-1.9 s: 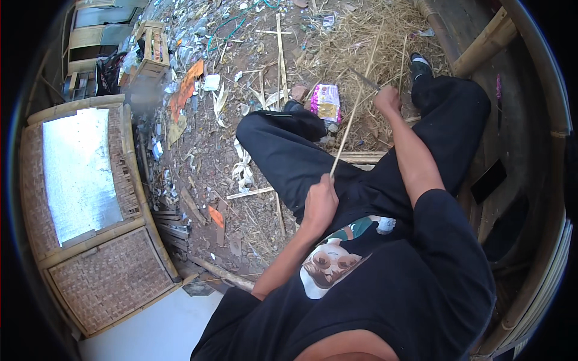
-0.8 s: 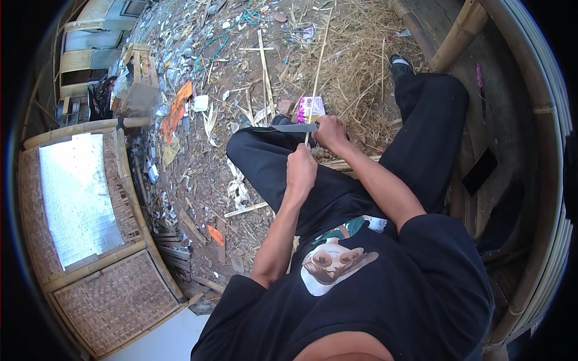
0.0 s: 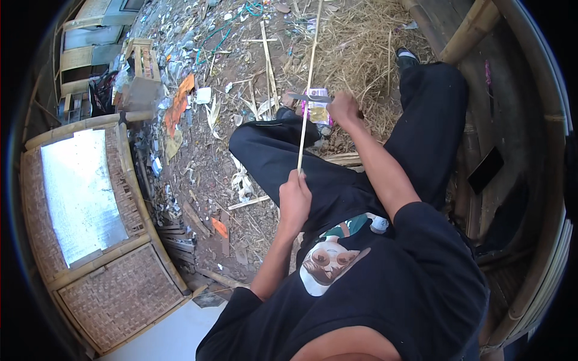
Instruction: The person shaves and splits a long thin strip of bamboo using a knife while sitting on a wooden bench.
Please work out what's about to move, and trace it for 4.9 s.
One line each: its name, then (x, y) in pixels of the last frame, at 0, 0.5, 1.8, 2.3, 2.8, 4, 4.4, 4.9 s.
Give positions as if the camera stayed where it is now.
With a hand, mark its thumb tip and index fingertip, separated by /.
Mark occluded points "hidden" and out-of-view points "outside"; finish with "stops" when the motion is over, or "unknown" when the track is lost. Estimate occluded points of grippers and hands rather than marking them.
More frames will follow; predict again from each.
long thin bamboo strip: (305, 114) (302, 99) (319, 126) (314, 107) (317, 101) (321, 119) (314, 114) (330, 121)
knife with dark handle: (321, 98) (308, 111) (344, 83) (336, 76) (330, 74) (340, 83) (327, 100) (352, 83)
left hand: (303, 171)/(304, 174) (299, 153)/(306, 164) (308, 197)/(308, 206) (301, 179)/(305, 191) (307, 179)/(309, 189) (302, 208)/(304, 218) (301, 199)/(305, 213) (316, 207)/(318, 221)
right hand: (335, 100)/(338, 99) (320, 110)/(324, 109) (347, 86)/(349, 85) (335, 85)/(350, 94) (342, 88)/(346, 90) (346, 101)/(348, 104) (338, 105)/(345, 104) (358, 91)/(363, 90)

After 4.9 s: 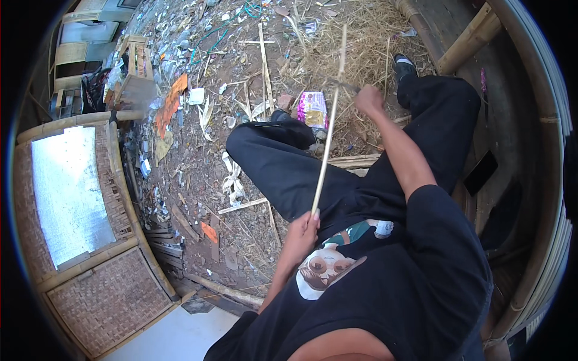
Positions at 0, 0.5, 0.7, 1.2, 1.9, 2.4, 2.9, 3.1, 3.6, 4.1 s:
long thin bamboo strip: (331, 123) (318, 123) (313, 131) (224, 144) (219, 58) (207, 73) (191, 71) (184, 77) (196, 70) (202, 65)
knife with dark handle: (351, 88) (346, 94) (340, 99) (328, 84) (348, 94) (352, 97) (356, 97) (337, 61) (360, 62) (355, 86)
left hand: (316, 210)/(318, 225) (301, 213)/(304, 226) (279, 200)/(279, 212) (223, 152)/(216, 143) (236, 62)/(256, 38) (141, 103)/(169, 52) (147, 79)/(190, 72) (141, 86)/(188, 85) (147, 78)/(201, 78) (148, 74)/(199, 78)
right hand: (357, 95)/(362, 95) (352, 102)/(355, 103) (345, 105)/(348, 102) (332, 94)/(342, 92) (346, 97)/(354, 100) (349, 104)/(359, 104) (358, 104)/(367, 105) (340, 85)/(347, 83) (353, 79)/(358, 82) (356, 96)/(361, 94)

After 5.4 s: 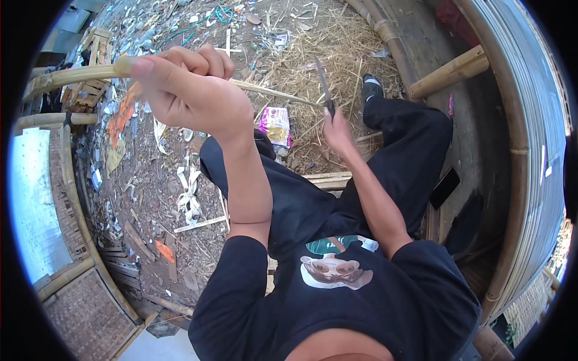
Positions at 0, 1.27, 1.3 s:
long thin bamboo strip: (197, 77) (191, 89) (189, 92)
knife with dark handle: (328, 97) (319, 108) (325, 103)

